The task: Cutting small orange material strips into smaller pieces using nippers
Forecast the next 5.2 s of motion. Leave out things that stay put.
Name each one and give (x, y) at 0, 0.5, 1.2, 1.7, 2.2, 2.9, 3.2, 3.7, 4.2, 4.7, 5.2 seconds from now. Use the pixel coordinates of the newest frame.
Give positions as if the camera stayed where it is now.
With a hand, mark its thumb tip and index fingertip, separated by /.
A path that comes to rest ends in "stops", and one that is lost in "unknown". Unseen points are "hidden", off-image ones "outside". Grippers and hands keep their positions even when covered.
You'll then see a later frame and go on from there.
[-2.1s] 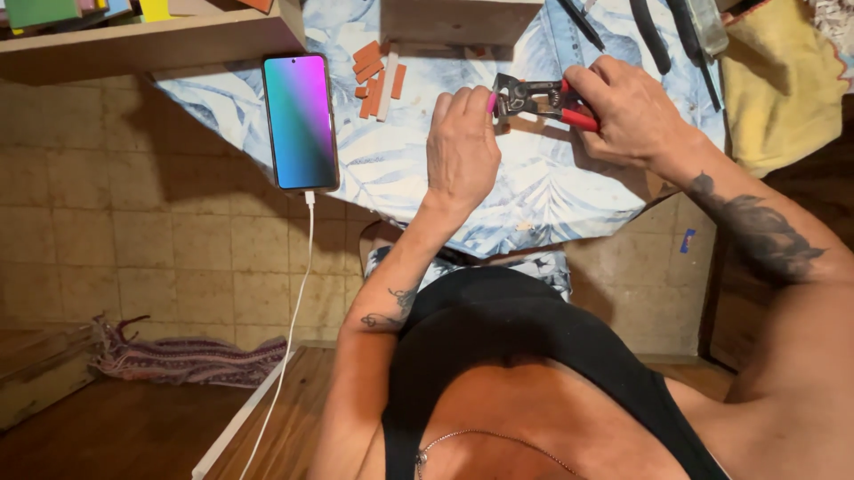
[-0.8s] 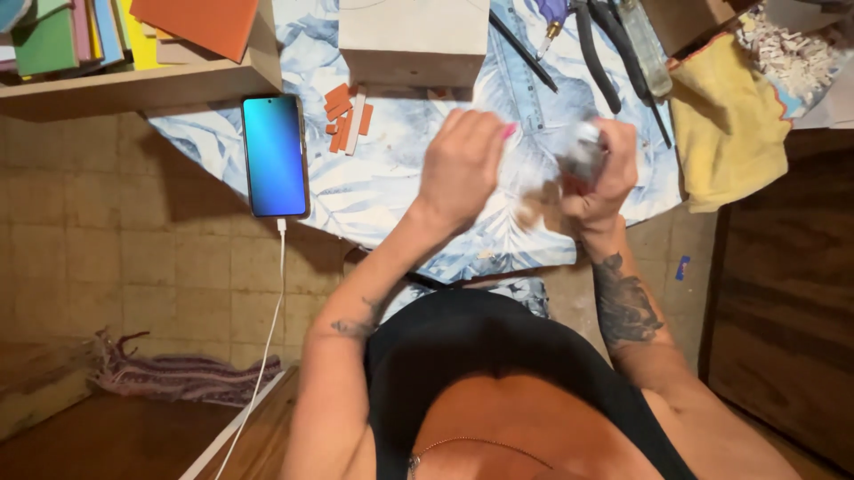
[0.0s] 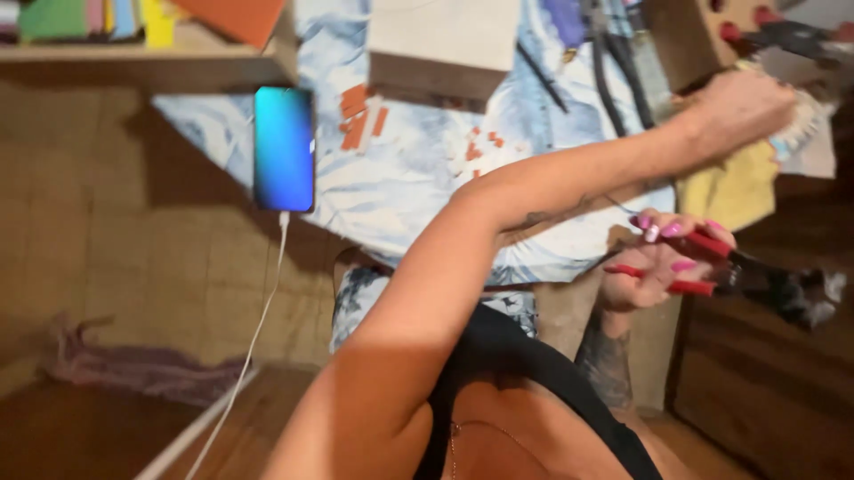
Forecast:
red-handled nippers: (747, 277) (663, 237) (590, 175) (576, 179) (573, 165) (520, 132) (521, 138) (519, 147) (515, 156) stops
short orange strip: (380, 121) (380, 121) (380, 121) hidden hidden (452, 149) (461, 159) (469, 165) stops
left hand: (769, 111)/(758, 123) (429, 174)/(416, 152) (404, 145)/(385, 125) (400, 134)/(392, 137) (444, 147)/(444, 146) (455, 152)/(454, 144) (458, 161)/(460, 151) (469, 164)/(463, 159) stops
right hand: (671, 252)/(707, 231) (623, 243)/(628, 202) (558, 188)/(552, 168) (555, 199)/(544, 170) (556, 190)/(549, 171) (553, 151)/(535, 125) (558, 158)/(542, 121) (556, 170)/(540, 130) (558, 178)/(534, 136) stops

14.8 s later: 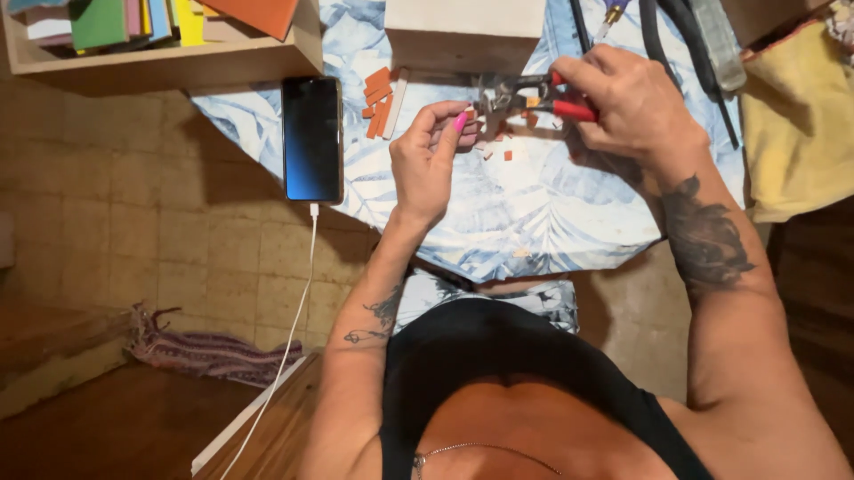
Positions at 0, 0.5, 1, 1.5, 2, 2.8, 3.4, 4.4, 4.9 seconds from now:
red-handled nippers: (528, 93) (532, 95) (594, 82) (607, 79) (639, 54) (672, 43) (619, 54) (542, 87) (538, 88)
short orange strip: (470, 115) (494, 132) hidden hidden hidden hidden hidden hidden hidden
long orange strip with white back: (395, 104) (395, 104) (395, 104) (395, 104) (395, 104) (395, 104) (402, 100) (438, 115) (446, 121)
bunch of small orange pieces: (507, 131) (507, 131) (507, 131) (510, 114) (499, 109) (504, 96) (482, 111) (482, 111) hidden
left hand: (457, 120)/(464, 108) (492, 135)/(486, 125) (580, 267)/(603, 211) (587, 210)/(559, 111) (529, 189)/(506, 143) (517, 128)/(501, 120) (401, 111)/(393, 107) (447, 119)/(429, 105) (450, 122)/(444, 100)
right hand: (580, 116)/(558, 67) (578, 118)/(559, 66) (606, 99)/(585, 60) (608, 92)/(600, 48) (630, 72)/(632, 27) (645, 65)/(632, 49) (609, 80)/(601, 26) (583, 107)/(555, 61) (582, 108)/(553, 62)

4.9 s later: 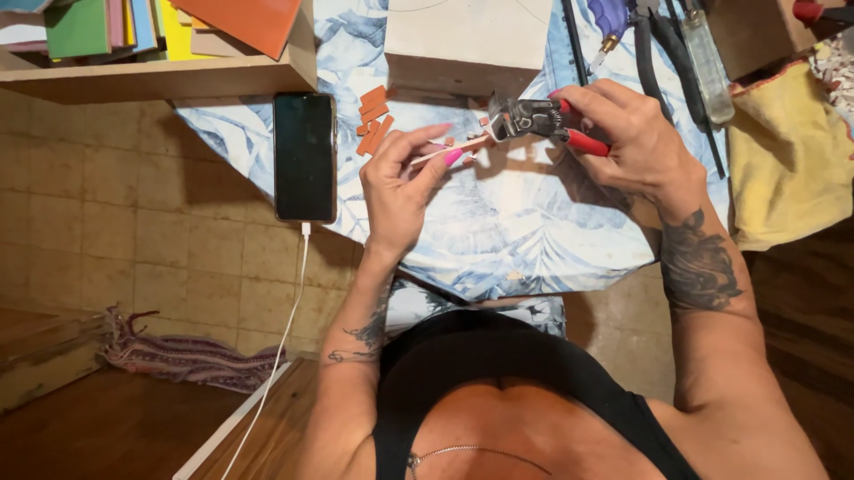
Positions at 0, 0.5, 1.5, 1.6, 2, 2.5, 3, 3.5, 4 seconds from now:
red-handled nippers: (539, 119) (530, 134) (529, 124) (527, 129) (521, 134) stops
left hand: (452, 153)/(447, 130) (453, 148)/(422, 133) (430, 143)/(409, 125) (428, 143)/(400, 116) (438, 144)/(424, 143) (441, 146)/(427, 144) stops
right hand: (581, 139)/(555, 95) (567, 152)/(547, 104) (573, 152)/(547, 103) (573, 155)/(546, 103) (570, 158)/(540, 109) (571, 158)/(538, 108) (574, 163)/(539, 108) stops

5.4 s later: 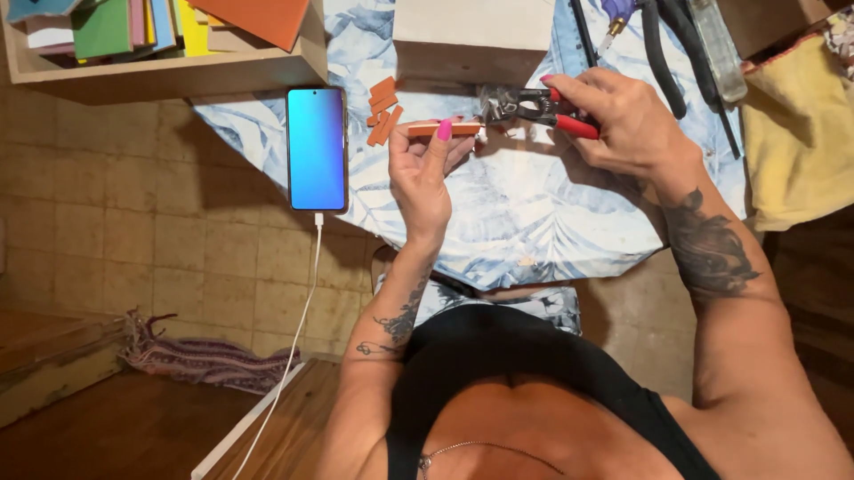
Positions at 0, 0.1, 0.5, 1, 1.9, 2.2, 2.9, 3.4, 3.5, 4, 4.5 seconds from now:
red-handled nippers: (530, 107) (528, 111) (525, 117) (523, 121) (523, 117) (522, 112) (524, 118) stops
right hand: (565, 130)/(547, 78) (568, 132)/(545, 80) (564, 137)/(541, 83) (565, 140)/(539, 86) (571, 132)/(551, 93) (558, 131)/(539, 84) (564, 140)/(540, 83) (562, 143)/(538, 87) (560, 144)/(538, 87) (563, 139)/(541, 94) (564, 141)/(543, 96)

